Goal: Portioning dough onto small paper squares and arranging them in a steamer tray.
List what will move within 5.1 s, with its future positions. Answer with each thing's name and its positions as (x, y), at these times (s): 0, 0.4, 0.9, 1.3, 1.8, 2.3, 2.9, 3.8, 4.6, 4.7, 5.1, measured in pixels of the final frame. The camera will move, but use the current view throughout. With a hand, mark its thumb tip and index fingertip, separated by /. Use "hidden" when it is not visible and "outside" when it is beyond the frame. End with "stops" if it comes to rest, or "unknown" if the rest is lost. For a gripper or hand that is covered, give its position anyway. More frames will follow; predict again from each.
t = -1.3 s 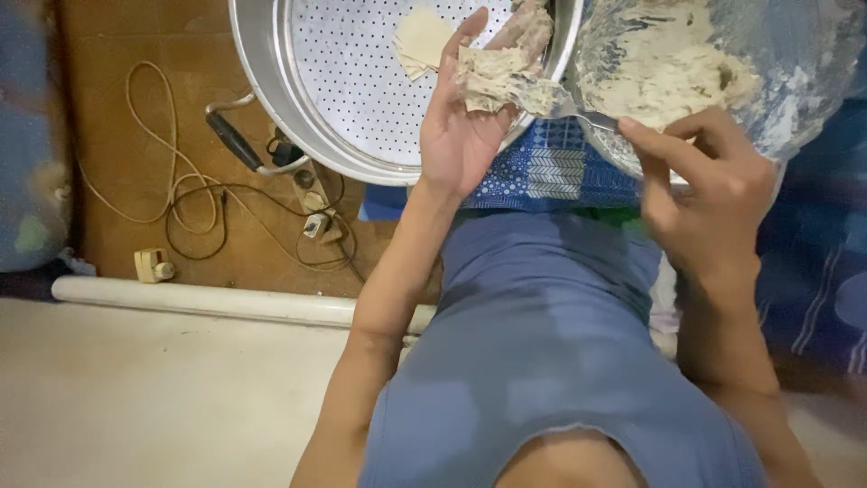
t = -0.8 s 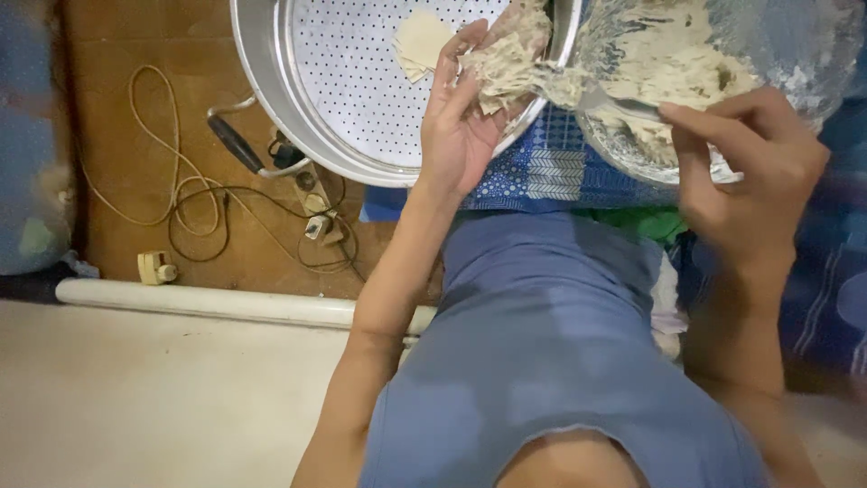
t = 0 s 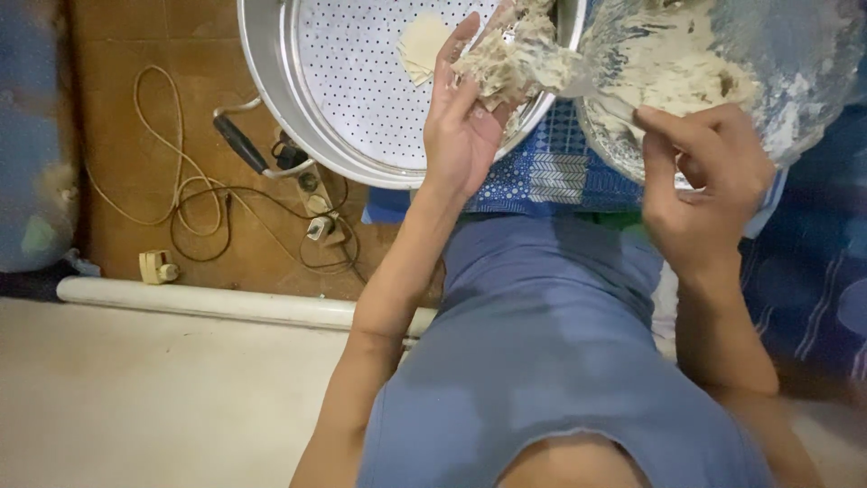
metal fork: (599, 95) (587, 103) (597, 94) (562, 121) (615, 83) (643, 77) (571, 97) (728, 95) (707, 105) (707, 104) (717, 83)
square wrapper topped with a lump of dough: (497, 75) (500, 78) (499, 76) (497, 73) (496, 69) (492, 76) (500, 91) (507, 85) (519, 89) stops
left hand: (483, 77)/(469, 25) (487, 77)/(480, 23) (483, 73)/(482, 25) (482, 71)/(476, 24) (482, 76)/(473, 23) (478, 74)/(476, 28) (475, 73)/(520, 44) (514, 100)/(498, 34) (513, 90)/(519, 41) (514, 91)/(520, 41) (494, 71)/(526, 37)
right hand: (649, 120)/(640, 115) (632, 127)/(628, 122) (653, 115)/(640, 103) (620, 133)/(607, 124) (660, 109)/(652, 103) (689, 113)/(678, 107) (623, 117)/(608, 107) (770, 111)/(764, 103) (685, 98)/(714, 96) (682, 95)/(710, 92) (714, 82)/(727, 85)

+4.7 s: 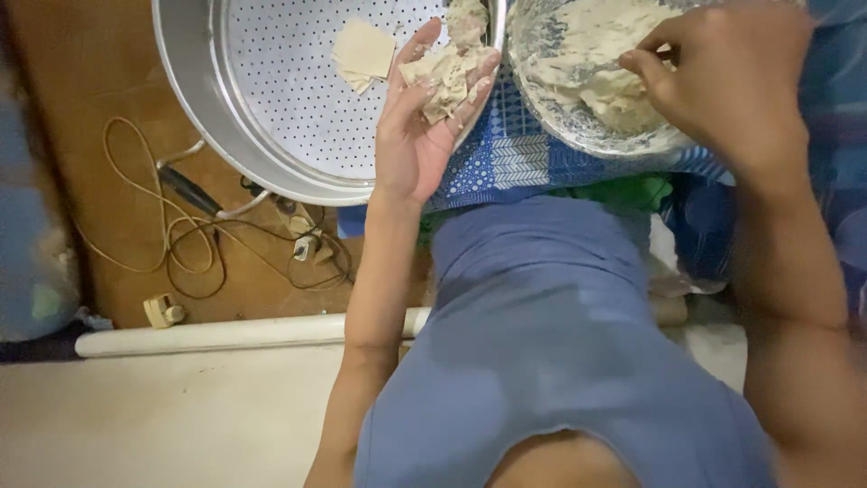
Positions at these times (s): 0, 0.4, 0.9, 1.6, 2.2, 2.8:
metal fork: (653, 57) (652, 35) (509, 87) (544, 64) (530, 73) (536, 62)
left hand: (439, 86)/(436, 32) (409, 71)/(437, 28) (435, 77)/(433, 33) (429, 73)/(422, 29) (437, 84)/(427, 29) (430, 83)/(424, 27)
right hand: (624, 52)/(654, 43) (649, 35)/(663, 35) (554, 89)/(542, 83) (596, 72)/(587, 62) (579, 78)/(568, 68) (586, 69)/(575, 64)

